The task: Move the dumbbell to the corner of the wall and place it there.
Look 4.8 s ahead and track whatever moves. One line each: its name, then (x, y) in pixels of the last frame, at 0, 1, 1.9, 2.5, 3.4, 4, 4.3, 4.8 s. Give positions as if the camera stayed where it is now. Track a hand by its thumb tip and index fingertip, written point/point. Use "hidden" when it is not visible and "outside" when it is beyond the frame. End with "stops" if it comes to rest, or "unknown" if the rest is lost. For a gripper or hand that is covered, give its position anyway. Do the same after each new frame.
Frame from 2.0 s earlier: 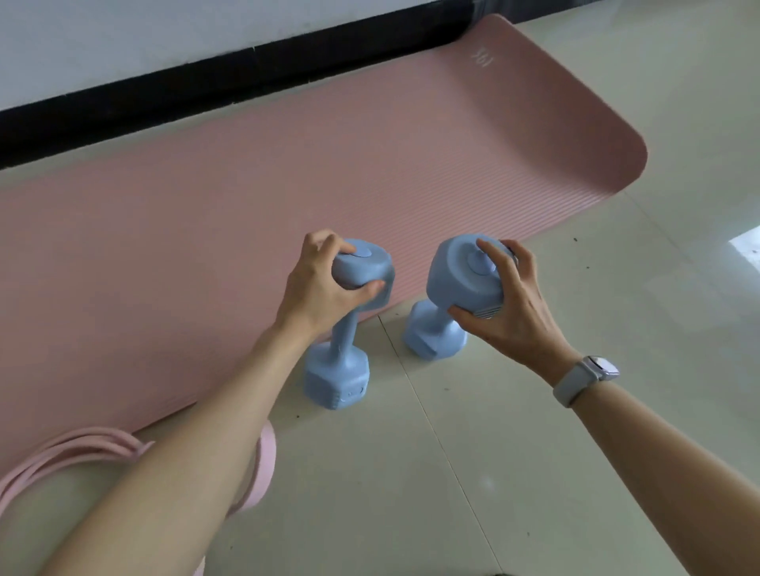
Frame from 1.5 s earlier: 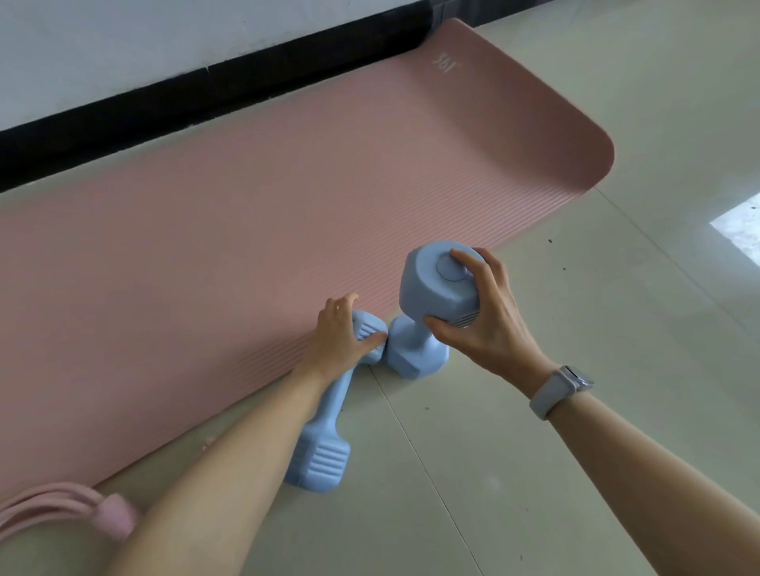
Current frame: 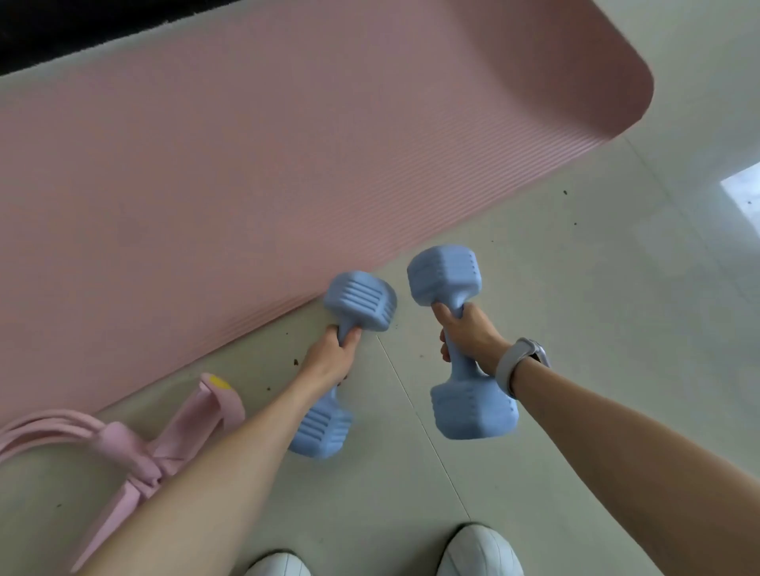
light blue dumbbell: (338, 362) hidden hidden outside outside outside outside outside
light blue dumbbell: (460, 342) hidden hidden hidden outside outside outside outside

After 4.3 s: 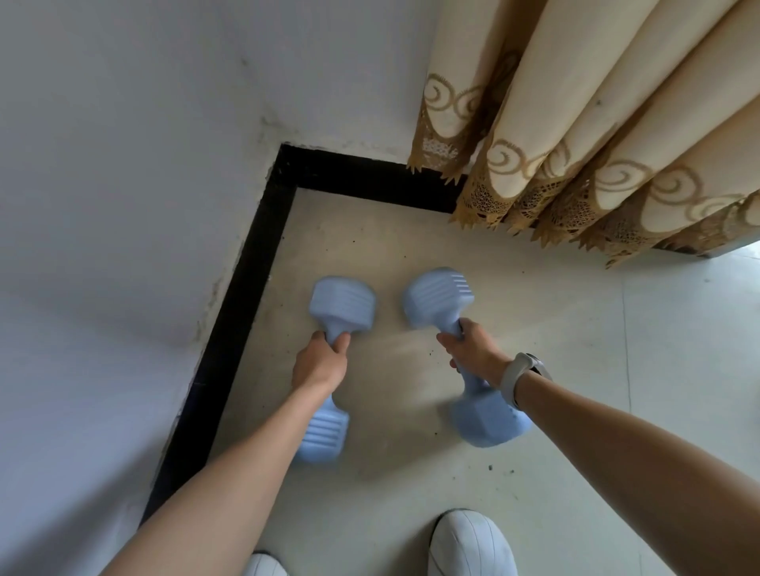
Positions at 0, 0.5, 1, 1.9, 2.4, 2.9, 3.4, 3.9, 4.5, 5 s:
light blue dumbbell: (329, 371) (351, 375) stops
light blue dumbbell: (463, 356) (463, 351) (462, 348) (394, 252) (391, 256) (367, 225) (381, 225) (429, 273) (413, 269) (425, 248)
left hand: (344, 331)/(331, 347) (418, 309)/(406, 263) (441, 308)/(427, 268) (352, 249)/(342, 209) (355, 251)/(332, 217) (333, 199)/(317, 145) (355, 191)/(343, 153) (352, 246)/(367, 232) (314, 259)/(329, 248) (337, 227)/(348, 228)
right hand: (440, 334)/(447, 336) (446, 344)/(456, 349) (457, 347)/(463, 352) (416, 252)/(411, 248) (377, 246)/(383, 239) (364, 206)/(357, 203) (367, 138)/(370, 151) (379, 217)/(383, 225) (340, 228)/(383, 220) (368, 193)/(381, 190)

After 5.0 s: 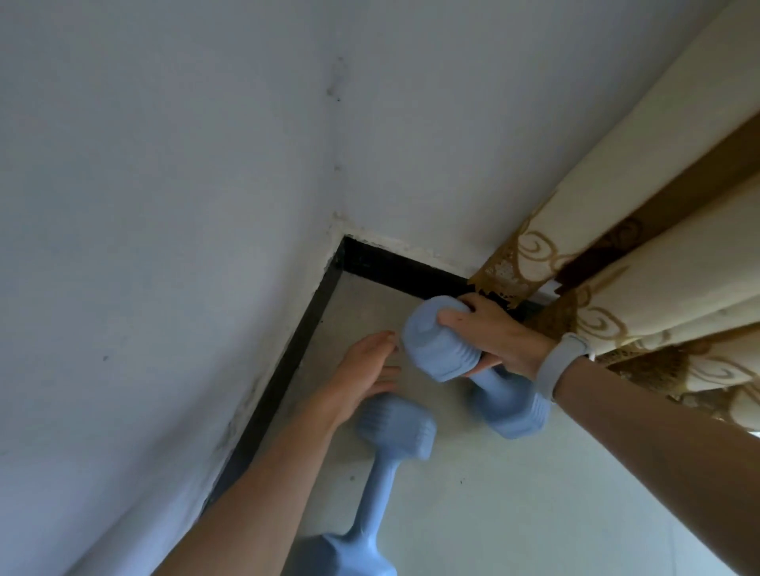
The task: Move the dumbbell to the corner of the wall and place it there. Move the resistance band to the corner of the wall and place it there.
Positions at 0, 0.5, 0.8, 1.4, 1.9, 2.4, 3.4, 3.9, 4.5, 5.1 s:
light blue dumbbell: (374, 496) (374, 496) (374, 496) (374, 495) (386, 472) (442, 397) (456, 296) (456, 299) (456, 299) hidden
light blue dumbbell: (479, 372) (400, 296) (367, 267) (367, 271) (367, 271) (367, 271) (367, 271) (367, 271) (367, 271) hidden
left hand: (394, 337)/(402, 336) (391, 256)/(387, 240) (348, 226)/(347, 219) (385, 393)/(377, 399) (389, 375)/(391, 370) (443, 375)/(425, 336) (446, 311)/(431, 315) unknown
right hand: (435, 312)/(442, 304) (422, 261)/(420, 239) (381, 224)/(383, 208) (424, 402)/(413, 413) (436, 384)/(431, 368) (476, 364)/(484, 330) (498, 307)/(484, 303) unknown

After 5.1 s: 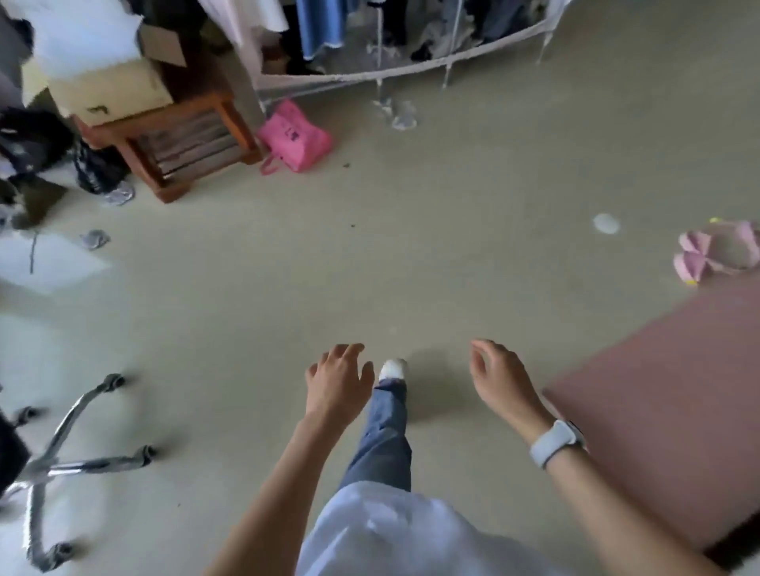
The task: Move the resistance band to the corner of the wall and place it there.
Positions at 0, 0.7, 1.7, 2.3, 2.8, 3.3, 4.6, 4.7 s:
pink pedal resistance band: (716, 249) (716, 249) (716, 249) (716, 249) (743, 245) outside outside outside
left hand: (368, 360)/(361, 340) (694, 126)/(687, 129) outside outside outside outside outside outside
right hand: (475, 358)/(470, 348) outside/(749, 192) outside outside (751, 210)/(751, 213) outside outside outside

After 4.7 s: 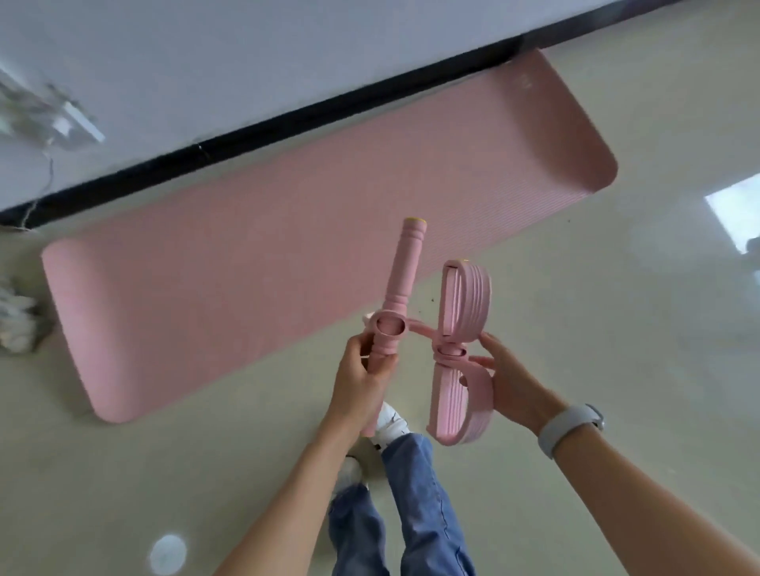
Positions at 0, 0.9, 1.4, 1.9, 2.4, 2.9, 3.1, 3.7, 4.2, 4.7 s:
pink pedal resistance band: (425, 333) outside outside outside outside outside outside outside outside outside
left hand: (393, 352)/(386, 337) outside outside outside outside outside outside outside outside outside
right hand: (476, 332)/(462, 335) outside outside outside outside outside outside outside outside outside

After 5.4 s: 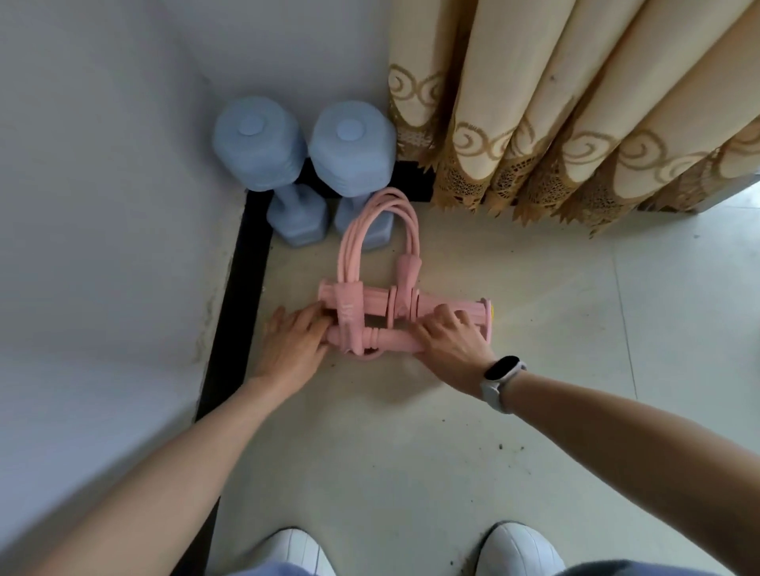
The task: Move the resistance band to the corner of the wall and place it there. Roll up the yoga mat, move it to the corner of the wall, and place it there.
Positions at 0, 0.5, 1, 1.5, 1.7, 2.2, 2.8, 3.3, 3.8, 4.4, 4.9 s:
pink pedal resistance band: (386, 297) (398, 304) (327, 333) (323, 312) (308, 306) (308, 306) hidden hidden hidden hidden hidden
left hand: (323, 353)/(327, 321) (337, 383)/(349, 355) (273, 386)/(285, 378) (277, 383)/(280, 349) (258, 369)/(256, 338) unknown
right hand: (432, 373)/(425, 333) (469, 394)/(463, 358) (407, 394)/(400, 378) (402, 388)/(396, 337) (436, 367)/(432, 324) unknown

